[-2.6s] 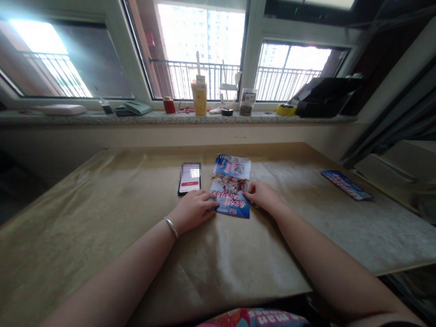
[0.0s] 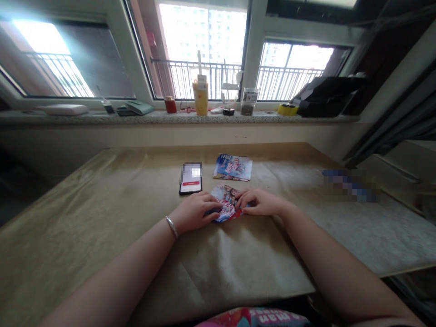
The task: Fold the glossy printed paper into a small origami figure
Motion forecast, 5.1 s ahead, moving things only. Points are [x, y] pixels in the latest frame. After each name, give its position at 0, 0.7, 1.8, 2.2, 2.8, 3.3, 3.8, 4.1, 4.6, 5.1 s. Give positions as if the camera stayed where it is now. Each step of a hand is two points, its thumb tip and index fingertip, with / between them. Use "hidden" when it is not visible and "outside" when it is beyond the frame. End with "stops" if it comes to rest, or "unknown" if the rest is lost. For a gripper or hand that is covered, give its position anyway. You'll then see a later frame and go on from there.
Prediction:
glossy red and blue folding paper: [227, 203] [229, 210] [226, 213] [225, 212] [233, 211] stops
right hand: [243, 212]/[242, 216] [242, 200]/[245, 205] [235, 206]/[232, 207] [234, 207]/[228, 205] [238, 201]/[232, 200] [235, 202]/[227, 201] [232, 202]/[223, 200] stops

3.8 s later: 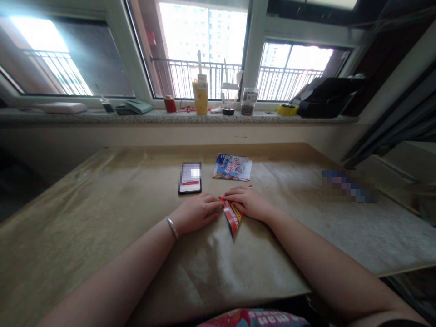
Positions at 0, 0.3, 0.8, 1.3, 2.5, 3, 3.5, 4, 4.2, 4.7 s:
right hand: [231, 202]/[222, 200] [232, 201]/[222, 199] [231, 201]/[221, 199] [231, 201]/[221, 199] [234, 202]/[229, 204] [239, 204]/[235, 207] [246, 206]/[241, 209] [244, 208]/[243, 206] stops

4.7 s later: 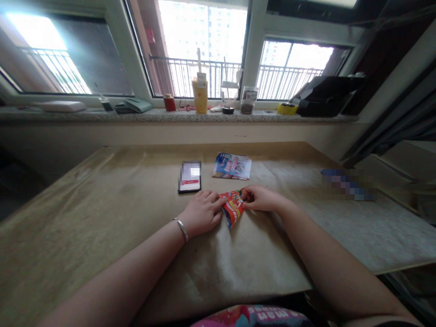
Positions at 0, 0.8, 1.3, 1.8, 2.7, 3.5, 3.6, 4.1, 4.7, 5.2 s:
left hand: [222, 213]/[228, 200] [222, 215]/[232, 202] [222, 216]/[231, 203] [222, 219]/[236, 205] stops
right hand: [245, 206]/[244, 203] [246, 207]/[244, 203] [245, 205]/[244, 204] [246, 204]/[244, 202] [248, 197]/[246, 193] [252, 193]/[249, 188] [252, 192]/[249, 188] [252, 190]/[251, 187] [254, 186]/[253, 186] [253, 190]/[248, 187]

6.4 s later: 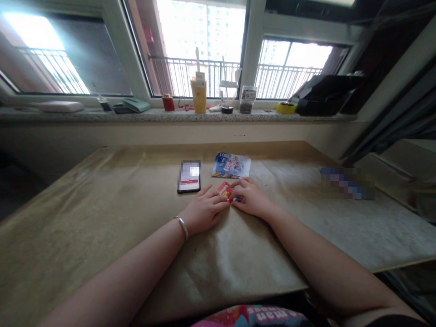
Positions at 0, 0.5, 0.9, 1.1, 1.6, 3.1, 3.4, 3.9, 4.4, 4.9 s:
left hand: [221, 212]/[232, 205] [221, 211]/[229, 200] [217, 210]/[229, 198] [217, 210]/[229, 199] [213, 206]/[224, 201] [199, 204]/[210, 203] [197, 204]/[207, 204] [190, 203]/[199, 205] [191, 201]/[189, 205] [211, 203]/[216, 200]

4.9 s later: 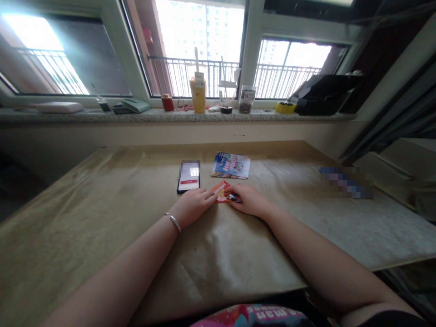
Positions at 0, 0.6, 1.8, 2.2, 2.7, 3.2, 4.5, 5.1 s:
left hand: [210, 203]/[216, 200] [217, 201]/[215, 201] [206, 196]/[204, 199] [201, 196]/[199, 199] [217, 200]/[216, 199] [219, 199]/[214, 202] [213, 197]/[210, 200] [210, 197]/[209, 200]
right hand: [231, 203]/[225, 195] [225, 200]/[226, 202] [236, 197]/[234, 198] [239, 195]/[238, 196] [231, 200]/[231, 201] [229, 203]/[228, 202] [237, 201]/[235, 201] [245, 198]/[243, 199]

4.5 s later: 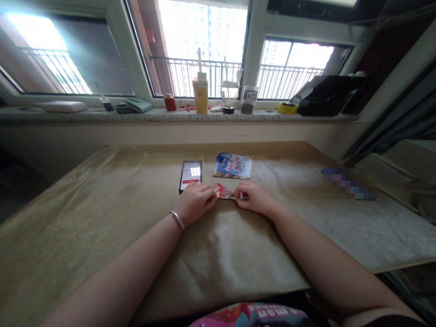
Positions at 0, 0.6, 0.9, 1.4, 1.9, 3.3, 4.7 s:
glossy red and blue folding paper: [223, 192] [222, 192] [223, 193] [222, 192] [218, 192] [219, 195] [225, 210]
left hand: [215, 196]/[213, 200] [213, 196]/[211, 200] [211, 198]/[210, 201] [213, 201]/[215, 202] [211, 203]/[219, 205] [193, 200]/[200, 204] [211, 208]/[220, 199]
right hand: [239, 200]/[237, 201] [247, 198]/[245, 199] [249, 198]/[247, 199] [242, 197]/[239, 196] [236, 201]/[227, 202] [240, 198]/[238, 195] [233, 201]/[230, 195]

